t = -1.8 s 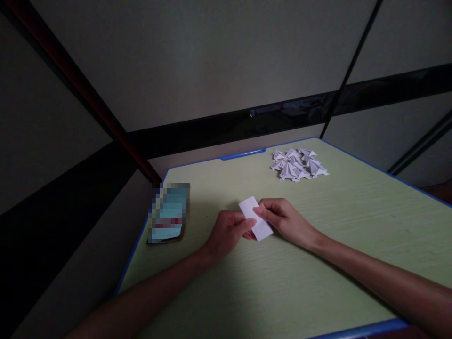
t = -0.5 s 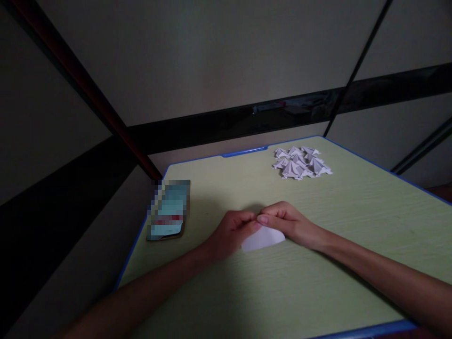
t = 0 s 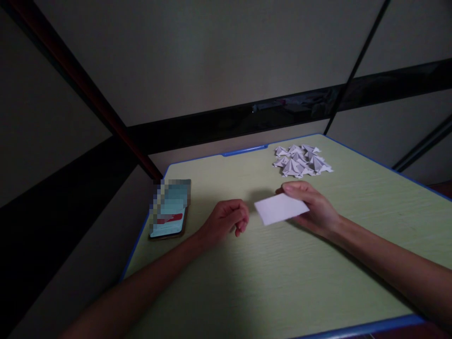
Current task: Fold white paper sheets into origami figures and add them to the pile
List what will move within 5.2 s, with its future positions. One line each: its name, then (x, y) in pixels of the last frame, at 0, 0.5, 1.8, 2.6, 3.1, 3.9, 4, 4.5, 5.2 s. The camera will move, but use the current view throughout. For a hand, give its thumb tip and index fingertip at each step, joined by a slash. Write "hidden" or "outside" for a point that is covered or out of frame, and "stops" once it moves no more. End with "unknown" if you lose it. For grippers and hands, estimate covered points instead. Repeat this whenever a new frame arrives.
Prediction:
small white paper sheet: (281, 208) (257, 220) (251, 207) (256, 197) (245, 196) (249, 198) (249, 199) (249, 199) (255, 205)
left hand: (247, 210)/(244, 221) (250, 205)/(243, 219) (255, 214)/(251, 213) (240, 203)/(236, 194) (239, 198)/(237, 202) (243, 199)/(242, 204) (243, 199)/(242, 204) (243, 200)/(242, 205) (247, 200)/(248, 196)
right hand: (282, 184)/(294, 199) (256, 209)/(265, 221) (255, 218)/(257, 210) (264, 205)/(263, 194) (265, 201)/(264, 188) (267, 197)/(268, 192) (268, 196)/(268, 192) (268, 197)/(268, 193) (264, 203)/(258, 202)

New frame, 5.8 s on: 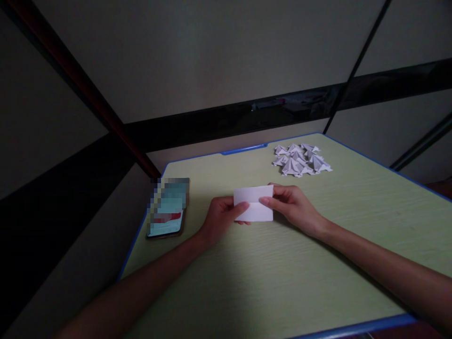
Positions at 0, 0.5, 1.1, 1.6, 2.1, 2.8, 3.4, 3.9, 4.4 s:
small white paper sheet: (254, 203) (250, 203) (254, 210) (261, 209) (259, 205) (267, 216) (260, 217) stops
left hand: (250, 204)/(252, 210) (244, 198)/(245, 212) (249, 207)/(248, 216) (244, 211)/(263, 206) (241, 209)/(260, 204) (256, 232)/(258, 209) (263, 219)/(265, 218) (261, 219)/(263, 211) (262, 220)/(264, 212)
right hand: (260, 200)/(261, 208) (258, 200)/(268, 211) (258, 206)/(265, 213) (265, 190)/(270, 201) (270, 183)/(272, 190) (264, 198)/(268, 201) (261, 202)/(265, 201) (263, 199)/(262, 196) (264, 200)/(264, 196)

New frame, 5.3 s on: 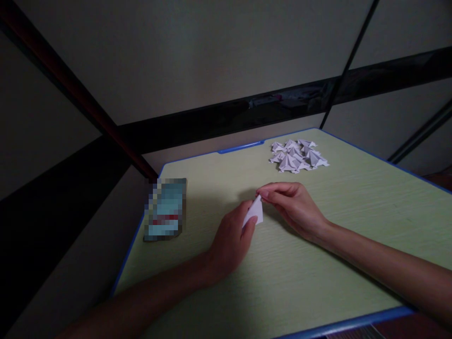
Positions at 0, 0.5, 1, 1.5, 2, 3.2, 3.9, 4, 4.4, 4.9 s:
small white paper sheet: (254, 212) (256, 212) (257, 213) (256, 213) (254, 212) (257, 215) (255, 226) (251, 225) (249, 222) (245, 217)
left hand: (255, 217)/(259, 207) (258, 217)/(261, 208) (259, 219)/(262, 213) (258, 218)/(262, 211) (257, 217)/(261, 214) (258, 222)/(263, 215) (252, 232)/(266, 230) (247, 230)/(262, 230) (246, 226)/(260, 228) (236, 197)/(257, 207)
right hand: (260, 195)/(260, 192) (259, 197)/(259, 193) (262, 197)/(261, 194) (261, 193)/(259, 196) (264, 187)/(260, 193) (261, 196)/(261, 202) (271, 225)/(259, 209) (271, 228)/(260, 205) (264, 219)/(267, 207) (259, 209)/(263, 211)

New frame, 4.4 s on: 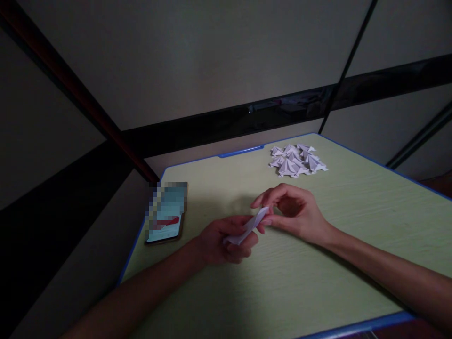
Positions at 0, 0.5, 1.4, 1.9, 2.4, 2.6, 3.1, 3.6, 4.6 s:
small white paper sheet: (249, 227) (245, 221) (248, 214) (246, 209) (247, 209) (247, 209) (246, 209) (255, 215) (257, 218)
left hand: (247, 230)/(260, 233) (236, 201)/(257, 212) (246, 206)/(252, 215) (241, 204)/(244, 216) (241, 204)/(245, 216) (240, 204)/(244, 217) (240, 204)/(244, 219) (251, 214)/(254, 228) (254, 213)/(255, 225)
right hand: (264, 224)/(266, 212) (259, 213)/(263, 216) (257, 206)/(262, 209) (257, 204)/(258, 203) (256, 204)/(260, 202) (257, 203)/(259, 202) (260, 194)/(260, 203) (258, 196)/(262, 205) (251, 212)/(259, 220)

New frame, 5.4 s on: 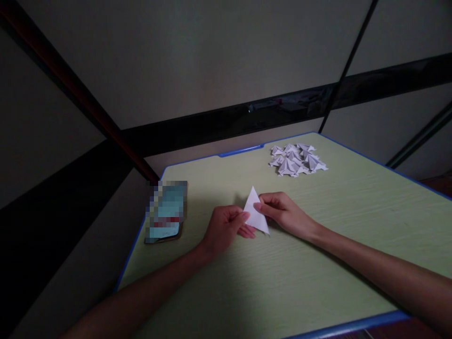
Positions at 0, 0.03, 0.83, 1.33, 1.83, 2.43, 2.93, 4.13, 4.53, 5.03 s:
small white paper sheet: (255, 212) (255, 212) (246, 203) (241, 197) (248, 201) (247, 220) (257, 232) (249, 203) stops
left hand: (253, 213)/(252, 226) (253, 212)/(252, 226) (242, 201)/(243, 212) (238, 197)/(239, 208) (248, 207)/(249, 218) (240, 200)/(237, 220) (251, 213)/(249, 220) (231, 194)/(239, 190) (234, 198)/(239, 191) (233, 198)/(238, 194)
right hand: (252, 205)/(265, 217) (251, 206)/(264, 217) (250, 209)/(264, 223) (251, 207)/(267, 220) (254, 201)/(261, 211) (251, 214)/(263, 225) (250, 218)/(256, 225) (261, 190)/(275, 204) (262, 187)/(276, 202) (261, 189)/(274, 206)

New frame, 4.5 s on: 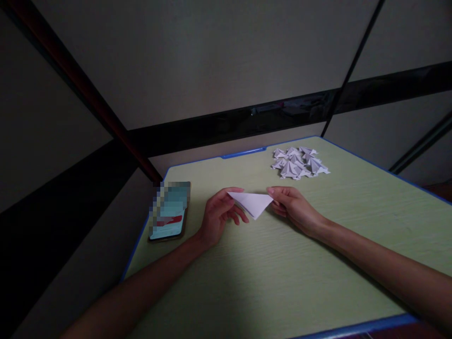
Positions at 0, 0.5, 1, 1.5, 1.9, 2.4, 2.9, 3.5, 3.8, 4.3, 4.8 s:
small white paper sheet: (252, 203) (251, 205) (248, 208) (251, 204) (248, 205) (251, 215) (250, 210) (246, 227) (249, 227) (247, 225) (255, 216)
left hand: (236, 199)/(242, 193) (236, 199)/(241, 195) (243, 201)/(241, 205) (247, 210)/(240, 196) (248, 206)/(248, 208) (248, 203)/(250, 214) (251, 207)/(249, 211) (250, 206)/(248, 219) (247, 204)/(245, 217) (250, 207)/(248, 215) (250, 206)/(251, 210)
right hand: (265, 189)/(278, 204) (263, 191)/(276, 208) (254, 212)/(258, 215) (259, 201)/(270, 218) (260, 197)/(260, 221) (251, 214)/(265, 221) (258, 201)/(258, 207) (255, 234)/(252, 232) (255, 222)/(249, 227) (255, 233)/(254, 234) (252, 207)/(264, 215)

